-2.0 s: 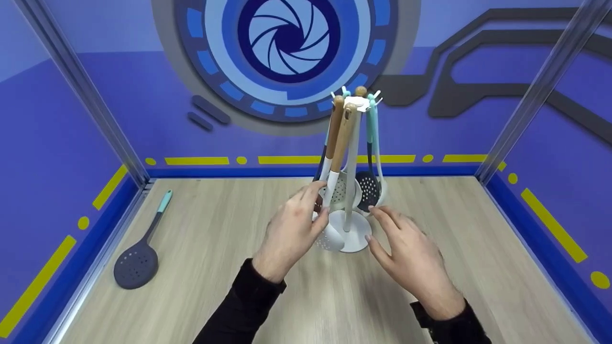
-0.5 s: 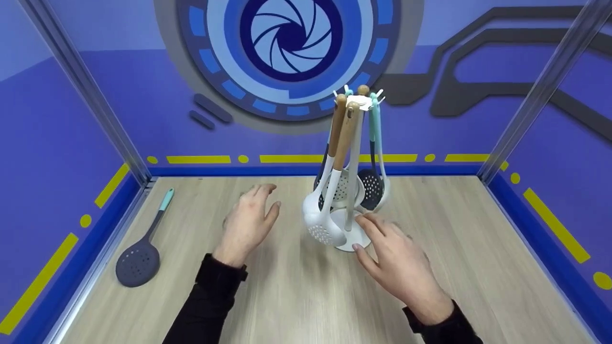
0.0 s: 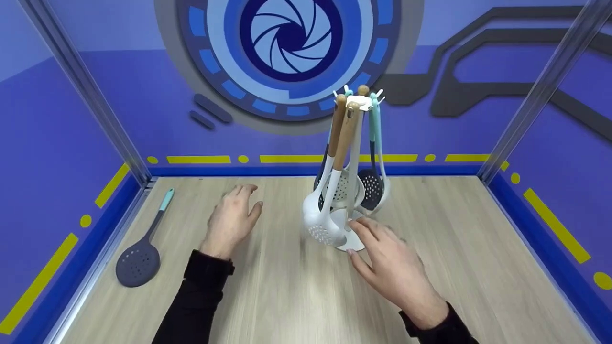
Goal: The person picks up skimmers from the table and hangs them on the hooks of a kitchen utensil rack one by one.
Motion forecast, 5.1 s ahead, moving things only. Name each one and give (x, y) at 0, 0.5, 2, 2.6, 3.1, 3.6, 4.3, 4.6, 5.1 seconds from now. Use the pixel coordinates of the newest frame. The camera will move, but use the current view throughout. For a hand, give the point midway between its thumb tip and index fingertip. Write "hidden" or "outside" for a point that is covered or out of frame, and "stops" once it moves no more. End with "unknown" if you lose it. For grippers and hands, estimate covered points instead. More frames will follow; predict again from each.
left hand: (262, 198) (245, 200) (209, 210) (196, 215) (186, 219) (179, 224) stops
right hand: (353, 240) (348, 244) (337, 260) (334, 267) (333, 274) (330, 279) (325, 282) stops

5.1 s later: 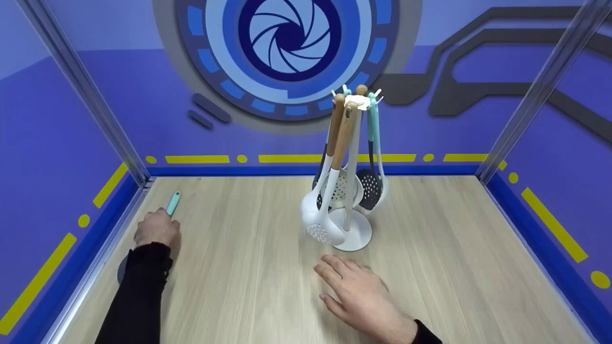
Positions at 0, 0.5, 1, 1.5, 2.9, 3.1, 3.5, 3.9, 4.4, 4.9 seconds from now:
dark gray skimmer with mint handle: (152, 237) (157, 238) (158, 240) (163, 239) (182, 225) (183, 223) (190, 217) (198, 212) (206, 208) (213, 203)
left hand: (176, 226) (176, 234) (171, 240) (171, 237) (188, 221) (190, 220) (198, 214) (206, 210) (214, 205) (221, 202)
right hand: (323, 283) (323, 282) (323, 281) (323, 280) (326, 277) (326, 276) (327, 274) (327, 272) (328, 269) (329, 266)

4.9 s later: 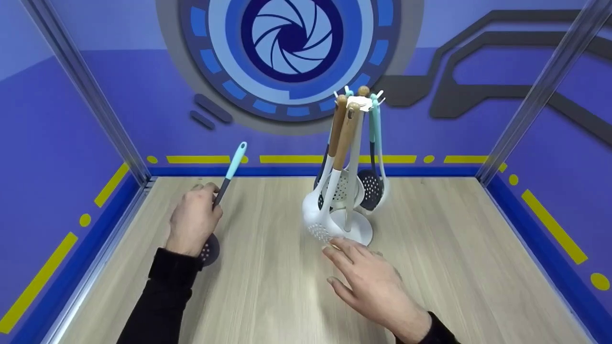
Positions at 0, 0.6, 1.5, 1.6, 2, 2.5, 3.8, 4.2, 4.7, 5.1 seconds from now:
dark gray skimmer with mint handle: (215, 203) (226, 199) (248, 198) (250, 198) (258, 201) (272, 205) (304, 215) (315, 216) (329, 216) (337, 216)
left hand: (223, 202) (231, 200) (251, 200) (254, 201) (262, 203) (276, 206) (309, 216) (319, 220) (331, 222) (339, 222)
right hand: (331, 267) (334, 258) (337, 247) (337, 247) (338, 241) (340, 234) (345, 215) stops

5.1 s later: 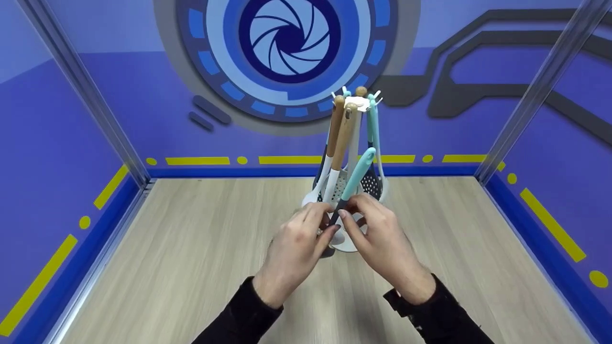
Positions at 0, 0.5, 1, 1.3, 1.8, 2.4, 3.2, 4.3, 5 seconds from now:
dark gray skimmer with mint handle: (336, 216) (343, 213) (356, 202) (361, 195) (366, 187) (370, 179) (374, 179) (370, 177) (366, 174)
left hand: (338, 222) (343, 222) (332, 217) (321, 212) (305, 202) (287, 197) (277, 196) (273, 201) (272, 202)
right hand: (344, 214) (350, 208) (359, 200) (363, 196) (369, 188) (372, 178) stops

